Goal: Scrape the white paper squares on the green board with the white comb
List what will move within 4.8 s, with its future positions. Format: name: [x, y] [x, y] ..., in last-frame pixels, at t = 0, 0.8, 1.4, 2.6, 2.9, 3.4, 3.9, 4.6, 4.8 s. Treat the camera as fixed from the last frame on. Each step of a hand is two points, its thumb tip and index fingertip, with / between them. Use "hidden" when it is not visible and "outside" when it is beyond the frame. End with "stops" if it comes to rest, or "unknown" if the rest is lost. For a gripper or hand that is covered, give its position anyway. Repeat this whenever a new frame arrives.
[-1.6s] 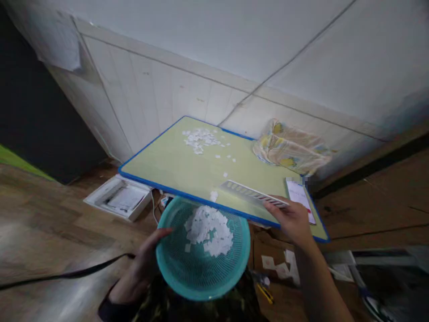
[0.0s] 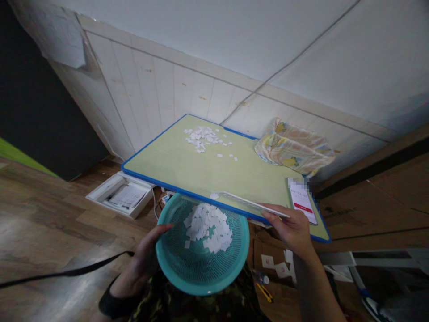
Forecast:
white slotted plastic comb: [253, 206] [253, 155] [264, 194] [259, 212] [253, 168] [243, 156] [245, 170] [256, 201] [252, 203]
right hand: [264, 214]/[257, 208] [265, 164]/[263, 162] [277, 204]/[272, 198] [274, 218]/[268, 214] [266, 178]/[263, 175] [254, 160]/[253, 161] [258, 176]/[256, 175] [270, 211]/[266, 209] [265, 213]/[261, 210]

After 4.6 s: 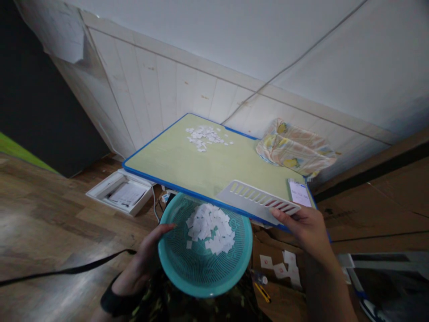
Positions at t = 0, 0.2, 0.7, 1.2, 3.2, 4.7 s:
white slotted plastic comb: [258, 201] [254, 203] [212, 177] [228, 159] [249, 150] [231, 145]
teal plastic basket: [205, 245] [206, 243] [206, 244] [205, 243] hidden [201, 236]
right hand: [272, 211]/[268, 210] [267, 214]/[263, 211] [232, 189]/[221, 180] [244, 172]/[233, 163] [259, 155]/[255, 152] [241, 144]/[241, 143]

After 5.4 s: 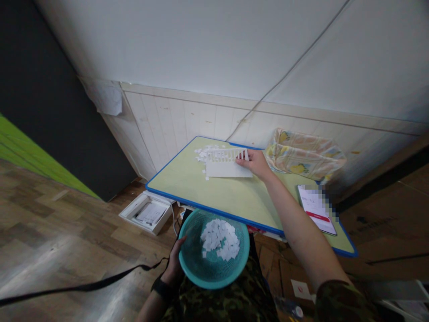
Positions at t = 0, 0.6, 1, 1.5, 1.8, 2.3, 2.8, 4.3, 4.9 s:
white slotted plastic comb: [229, 164] [236, 167] [232, 177] [228, 165] [224, 161] [223, 173] [226, 177] [232, 160] [225, 161]
left hand: [189, 239]/[190, 238] [189, 239]/[189, 238] [183, 233]/[182, 234] [180, 231]/[182, 234] [180, 230]/[183, 236] [180, 230]/[183, 235] [179, 230]/[181, 235] [183, 231]/[185, 235] [182, 231]/[186, 234]
right hand: [237, 160]/[237, 159] [245, 164]/[245, 162] [242, 173]/[242, 170] [239, 164]/[239, 161] [233, 160]/[234, 159] [233, 170]/[234, 168] [236, 171]/[236, 168] [240, 160]/[241, 157] [233, 162]/[233, 159]

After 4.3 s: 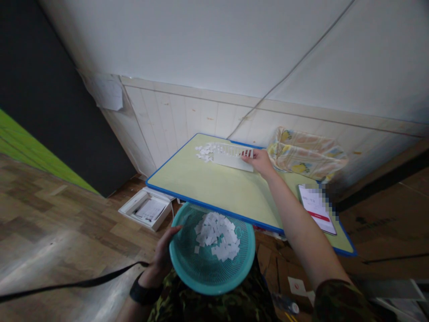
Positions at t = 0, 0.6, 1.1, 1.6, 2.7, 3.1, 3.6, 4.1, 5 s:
white slotted plastic comb: [233, 157] [226, 159] [225, 165] [190, 179] [234, 165] [252, 158] [240, 156] [223, 155] [238, 156]
pile of white paper squares: [207, 153] [207, 153] [207, 153] [207, 153] [207, 153] [207, 153] [207, 153] [198, 151] [207, 150]
right hand: [242, 158]/[242, 155] [235, 160]/[235, 157] [235, 165]/[234, 163] [209, 190]/[199, 182] [244, 175]/[238, 171] [258, 162]/[259, 166] [248, 161]/[248, 164] [233, 156]/[235, 158] [246, 155]/[247, 154]

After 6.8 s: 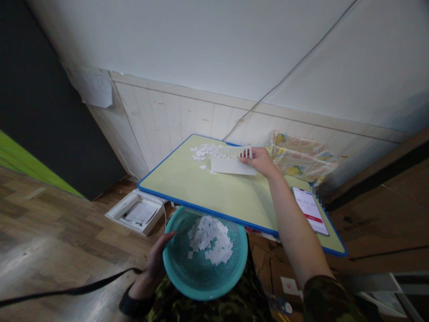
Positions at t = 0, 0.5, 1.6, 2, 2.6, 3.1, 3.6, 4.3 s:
white slotted plastic comb: [233, 160] [221, 162] [219, 165] [220, 164] [222, 163] [221, 163] [220, 166] [226, 186]
teal plastic basket: [205, 251] [205, 251] [206, 251] [206, 251] [205, 251] [205, 251] [201, 247] [197, 242]
left hand: [179, 234]/[182, 233] [177, 234]/[181, 235] [178, 234]/[180, 236] [177, 234]/[180, 235] [178, 234]/[183, 232] [178, 235]/[181, 232] [175, 233]/[177, 235] [169, 230]/[173, 229]
right hand: [242, 159]/[243, 158] [231, 161]/[231, 160] [228, 164]/[229, 162] [229, 163]/[230, 161] [230, 162]/[231, 160] [230, 162]/[231, 160] [229, 166]/[230, 164] [237, 192]/[234, 188]

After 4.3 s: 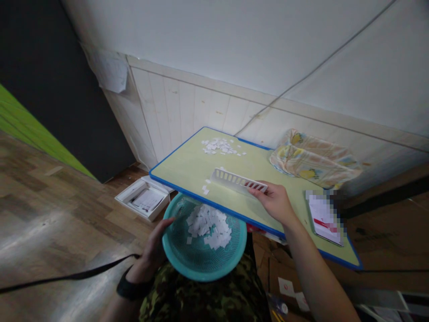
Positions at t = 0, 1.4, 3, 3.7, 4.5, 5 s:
white slotted plastic comb: [238, 182] [249, 186] [212, 169] [253, 158] [262, 160] [240, 136]
right hand: [250, 190]/[246, 185] [260, 193]/[256, 189] [215, 181]/[211, 173] [257, 172]/[253, 165] [270, 167]/[266, 167] [250, 138]/[248, 138]

